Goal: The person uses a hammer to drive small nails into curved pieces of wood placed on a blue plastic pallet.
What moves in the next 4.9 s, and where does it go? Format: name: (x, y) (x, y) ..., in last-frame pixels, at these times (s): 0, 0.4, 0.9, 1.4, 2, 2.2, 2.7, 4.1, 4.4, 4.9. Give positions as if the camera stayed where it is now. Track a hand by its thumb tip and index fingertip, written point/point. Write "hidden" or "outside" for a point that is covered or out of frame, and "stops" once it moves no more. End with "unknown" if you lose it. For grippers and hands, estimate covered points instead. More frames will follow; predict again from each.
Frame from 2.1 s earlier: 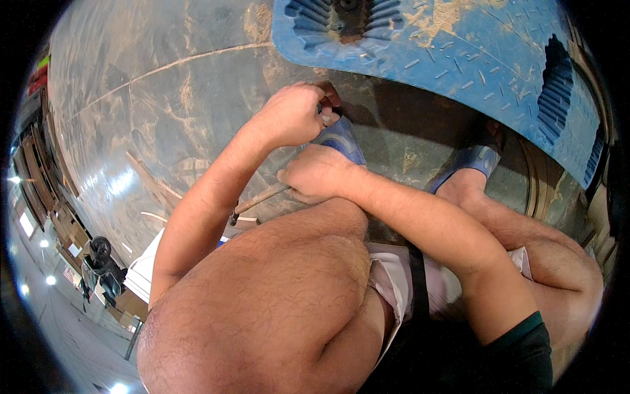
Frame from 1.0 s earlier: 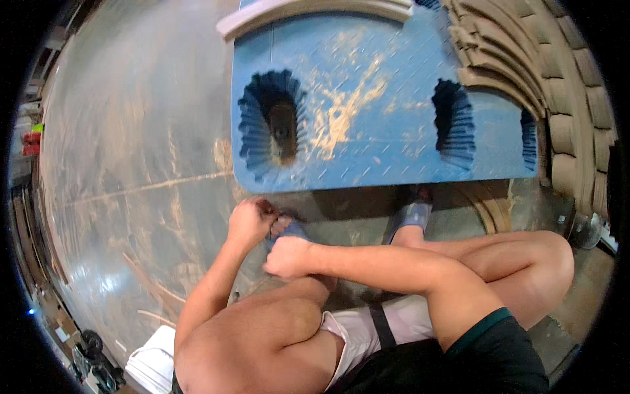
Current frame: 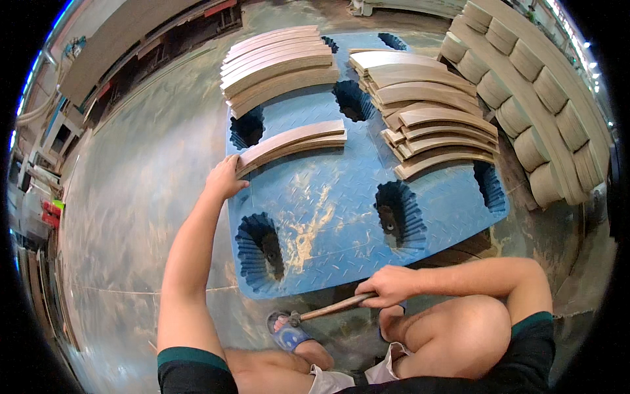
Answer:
wooden-handled hammer: (333, 308) (346, 316) (361, 307) (396, 241) (391, 245) stops
curved wooden slat: (448, 116) (448, 116) (448, 116) (448, 116) (448, 116) (448, 116) (446, 115) (442, 134) (374, 171) (302, 226)
left hand: (245, 183)/(237, 157) (236, 177)/(234, 158) (239, 177)/(236, 160) (229, 187)/(226, 159) (237, 206)/(236, 182) (241, 206)/(241, 182) (235, 208)/(237, 187) (229, 224)/(239, 207) (274, 231)/(269, 207) (290, 267)/(298, 260)
right hand: (365, 305)/(360, 297) (377, 311)/(372, 304) (389, 306)/(383, 298) (421, 251)/(418, 240) (411, 257)/(412, 244) (415, 239)/(414, 228) (441, 143)/(431, 116) (449, 136)/(435, 127) (378, 173)/(360, 172) (318, 248)/(293, 248)

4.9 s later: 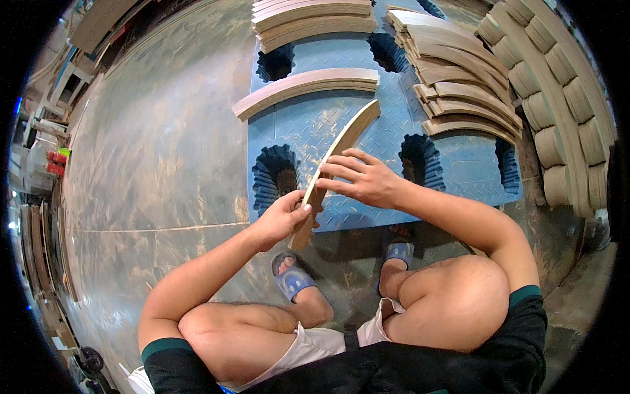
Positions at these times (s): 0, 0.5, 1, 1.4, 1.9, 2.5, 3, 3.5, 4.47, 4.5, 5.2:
wooden-handled hammer: (411, 198) (407, 195) (407, 193) (399, 197) (398, 198) (402, 197) (401, 197) (398, 198) (384, 165) (379, 182) (405, 145)
curved wooden slat: (332, 160) (312, 168) (307, 175) (310, 163) (316, 165) (317, 186) (314, 187) (330, 206) (338, 218) (340, 218) (333, 214)
left hand: (310, 203)/(318, 198) (291, 200)/(301, 200) (288, 192)/(304, 203) (296, 212)/(286, 195) (290, 219)/(304, 207) (285, 196)/(310, 219) (282, 192)/(314, 222) (311, 263)/(318, 259) (312, 261)/(303, 281) (313, 260)/(304, 281) (302, 258)/(295, 265)
right hand: (342, 187)/(318, 182) (413, 206)/(406, 185) (412, 204)/(412, 192) (403, 209)/(404, 196) (402, 210)/(404, 195) (405, 209)/(406, 195) (404, 208)/(405, 195) (401, 209)/(402, 194) (390, 182)/(388, 167) (385, 194)/(382, 178) (409, 150)/(398, 154)

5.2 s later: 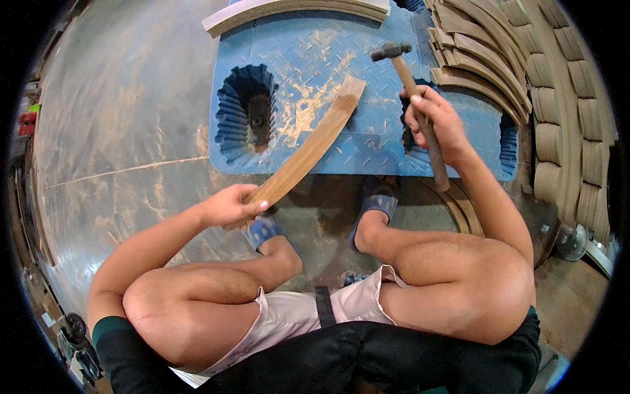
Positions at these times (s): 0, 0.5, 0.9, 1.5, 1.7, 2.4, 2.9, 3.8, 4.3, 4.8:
wooden-handled hammer: (409, 87) (393, 116) (389, 137) (367, 163) (353, 160) (360, 121) (415, 88) (384, 140) (361, 168) (443, 97)
curved wooden slat: (311, 154) (322, 169) (318, 173) (313, 162) (321, 153) (316, 156) (322, 148) (320, 155) (322, 154) (333, 154)
left hand: (269, 204)/(261, 211) (273, 208)/(262, 223) (272, 209)/(260, 225) (269, 203)/(261, 219) (284, 199)/(283, 209) (285, 200)/(284, 210) (274, 194)/(259, 197) (272, 191)/(253, 211) (274, 191)/(255, 212) (282, 193)/(263, 212)
right hand: (415, 93)/(400, 95) (404, 123)/(395, 113) (397, 145)/(385, 136) (382, 177)/(367, 159) (384, 179)/(357, 158) (382, 146)/(364, 122) (414, 100)/(407, 88) (399, 142)/(383, 142) (378, 178)/(364, 163) (438, 118)/(440, 97)

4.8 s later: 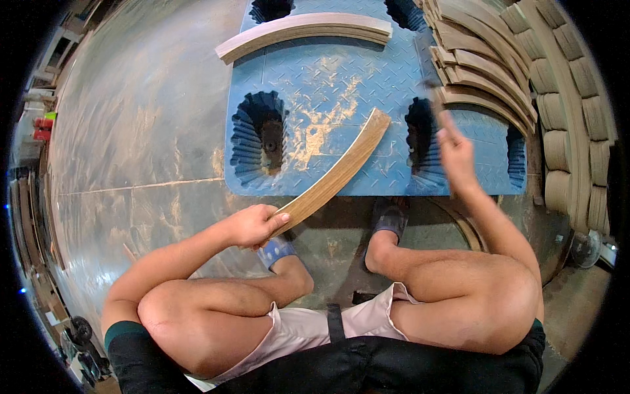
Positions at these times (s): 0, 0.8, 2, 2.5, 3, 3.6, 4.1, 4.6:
wooden-handled hammer: (441, 113) (437, 118) (417, 115) (407, 129) (382, 168) (413, 120) (357, 198) (428, 122)
curved wooden slat: (337, 177) (327, 176) (318, 178) (325, 177) (321, 181) (324, 180) stops
left hand: (290, 216)/(272, 234) (283, 215)/(270, 232) (275, 207)/(265, 227) (278, 213)/(262, 230) (278, 215)/(263, 232) (279, 216)/(264, 233) (283, 218)/(270, 235) (284, 217)/(269, 235)
right hand: (437, 135)/(438, 114) (437, 136)/(438, 112) (426, 132)/(414, 132) (421, 146)/(415, 136) (403, 168)/(392, 163) (424, 140)/(416, 132) (396, 205)/(374, 192) (428, 166)/(418, 147)

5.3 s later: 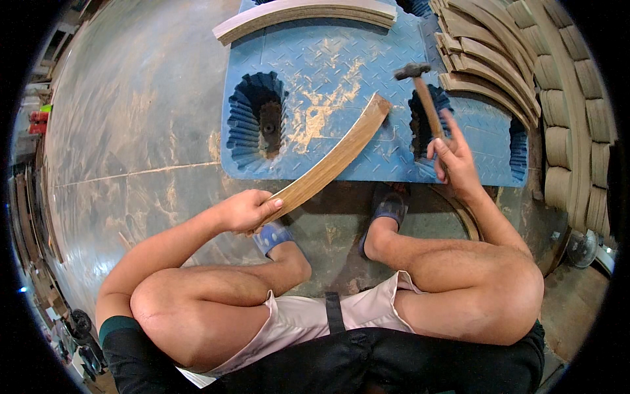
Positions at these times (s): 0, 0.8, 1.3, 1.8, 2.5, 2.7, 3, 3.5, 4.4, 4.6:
wooden-handled hammer: (428, 105) (417, 111) (355, 185) (363, 167) (431, 95) (374, 167) (427, 94) (367, 184) (402, 146) (403, 144)
curved wooden slat: (330, 167) (328, 165) (329, 164) (323, 165) (328, 164) (323, 165) (328, 163) (330, 150) (301, 92) (303, 91)
left hand: (284, 200)/(269, 217) (285, 202)/(276, 220) (285, 201)/(276, 219) (282, 203)/(274, 221) (285, 200)/(275, 219) (282, 203)/(271, 222) (285, 200)/(273, 218) (281, 195)/(268, 206) (242, 152)/(234, 120) (242, 152)/(234, 122)
right hand: (437, 140)/(432, 119) (424, 139)/(419, 119) (399, 197)/(371, 183) (404, 183)/(379, 168) (439, 114)/(432, 99) (398, 172)/(383, 161) (434, 114)/(427, 100) (389, 204)/(375, 184) (410, 174)/(408, 152) (411, 172)/(409, 149)

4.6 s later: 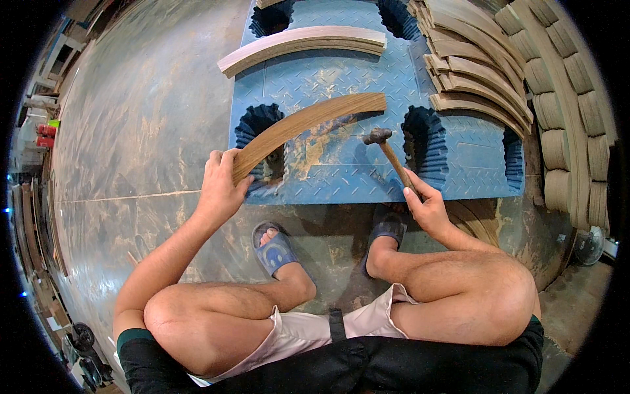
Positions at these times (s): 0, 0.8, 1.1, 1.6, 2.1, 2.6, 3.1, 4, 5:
wooden-handled hammer: (397, 165) (348, 91) (210, 169) (223, 183) (216, 177) (218, 173) (222, 170) (355, 171) (322, 220)
curved wooden slat: (300, 121) (179, 152) (199, 208) (198, 202) (199, 200) (199, 199) (201, 201) (161, 102) (307, 35)
left hand: (246, 179)/(238, 152) (194, 215)/(176, 206) (220, 253)/(204, 250) (209, 237)/(198, 228) (211, 234)/(201, 224) (211, 233)/(202, 222) (212, 234)/(203, 221) (153, 135)/(143, 115) (271, 49)/(283, 31)
right hand: (405, 191)/(403, 170) (405, 129)/(375, 98) (253, 200)/(233, 174) (239, 193)/(239, 182) (231, 187)/(233, 179) (231, 183)/(232, 173) (234, 183)/(237, 179) (394, 176)/(385, 166) (352, 220)/(340, 217)

